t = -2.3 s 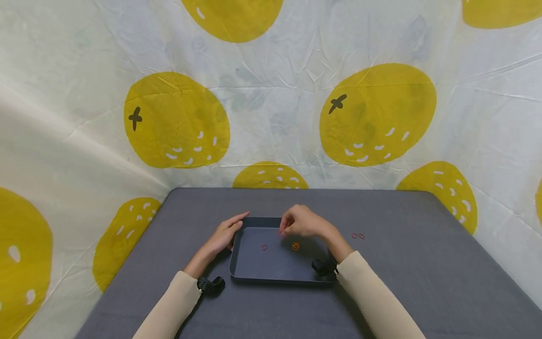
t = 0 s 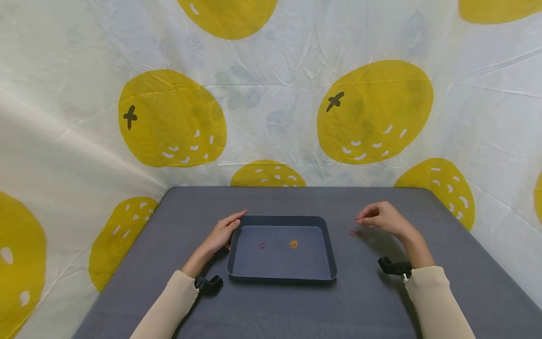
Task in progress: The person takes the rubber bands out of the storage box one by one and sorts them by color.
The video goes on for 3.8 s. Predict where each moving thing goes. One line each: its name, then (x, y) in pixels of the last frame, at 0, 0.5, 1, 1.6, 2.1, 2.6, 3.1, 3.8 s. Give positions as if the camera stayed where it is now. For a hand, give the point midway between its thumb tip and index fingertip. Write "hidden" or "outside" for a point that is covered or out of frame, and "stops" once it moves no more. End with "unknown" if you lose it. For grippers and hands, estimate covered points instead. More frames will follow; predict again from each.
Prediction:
red rubber band: (359, 222) (368, 227) (368, 233) stops
right hand: (364, 223) (373, 227) (377, 235) (376, 237) (376, 237) (376, 236) (375, 232) (363, 221)

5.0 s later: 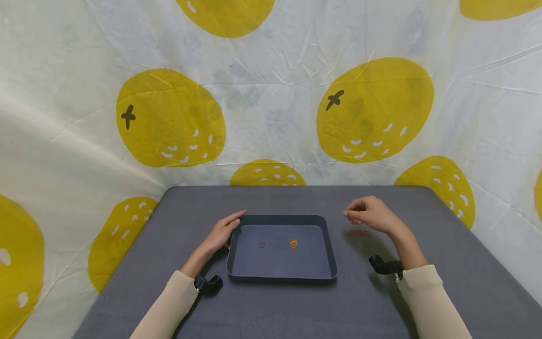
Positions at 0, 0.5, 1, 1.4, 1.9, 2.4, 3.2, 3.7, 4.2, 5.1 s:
right hand: (350, 216) (347, 217) (341, 217) (334, 216) (315, 214) (298, 213) (273, 221) (267, 230) (267, 237) (267, 244)

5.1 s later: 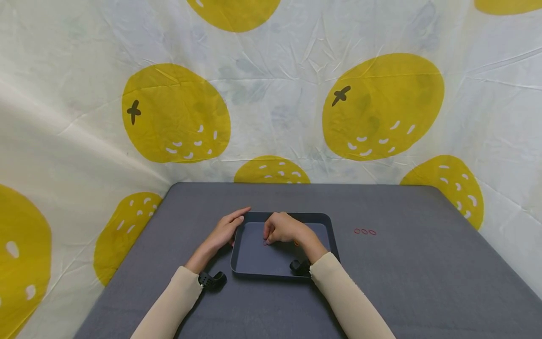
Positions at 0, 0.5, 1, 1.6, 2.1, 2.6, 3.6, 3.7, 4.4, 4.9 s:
red rubber band: (266, 242) (265, 242) (267, 241) (267, 242) (267, 242) (268, 240) (271, 231) (271, 230) (286, 220) (305, 216)
right hand: (271, 243) (272, 243) (273, 243) (273, 243) (272, 243) (273, 240) (275, 231) (276, 230) (291, 222) (311, 218)

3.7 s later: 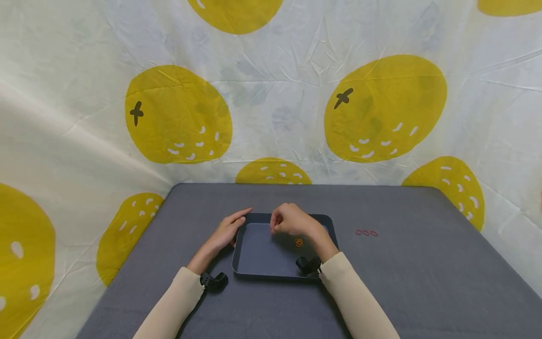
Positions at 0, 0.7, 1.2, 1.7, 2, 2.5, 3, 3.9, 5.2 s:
red rubber band: (273, 232) (287, 222) (306, 219) (328, 217) (342, 217) (361, 220) (375, 223) (384, 233) (382, 234)
right hand: (277, 232) (293, 224) (313, 220) (334, 218) (348, 219) (367, 221) (381, 224) (390, 234) (390, 236)

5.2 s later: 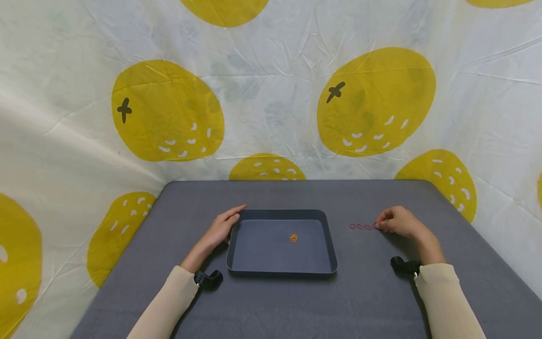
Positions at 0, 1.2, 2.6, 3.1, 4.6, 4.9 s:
right hand: (384, 228) (377, 214) (326, 207) (312, 207) (303, 232) (303, 237)

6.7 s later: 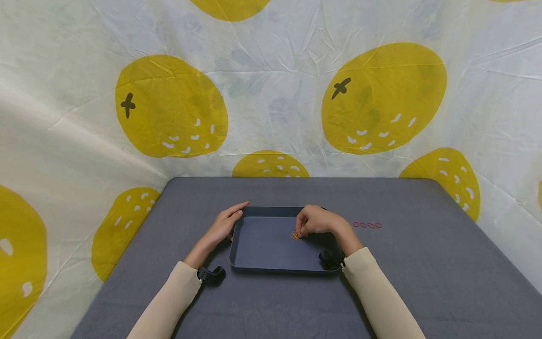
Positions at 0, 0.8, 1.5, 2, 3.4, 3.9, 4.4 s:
yellow rubber band: (296, 235) (299, 230) (299, 223) (304, 219) (351, 221) (356, 226) (357, 230)
right hand: (305, 236) (309, 229) (307, 223) (312, 221) (360, 223) (365, 229) (368, 232)

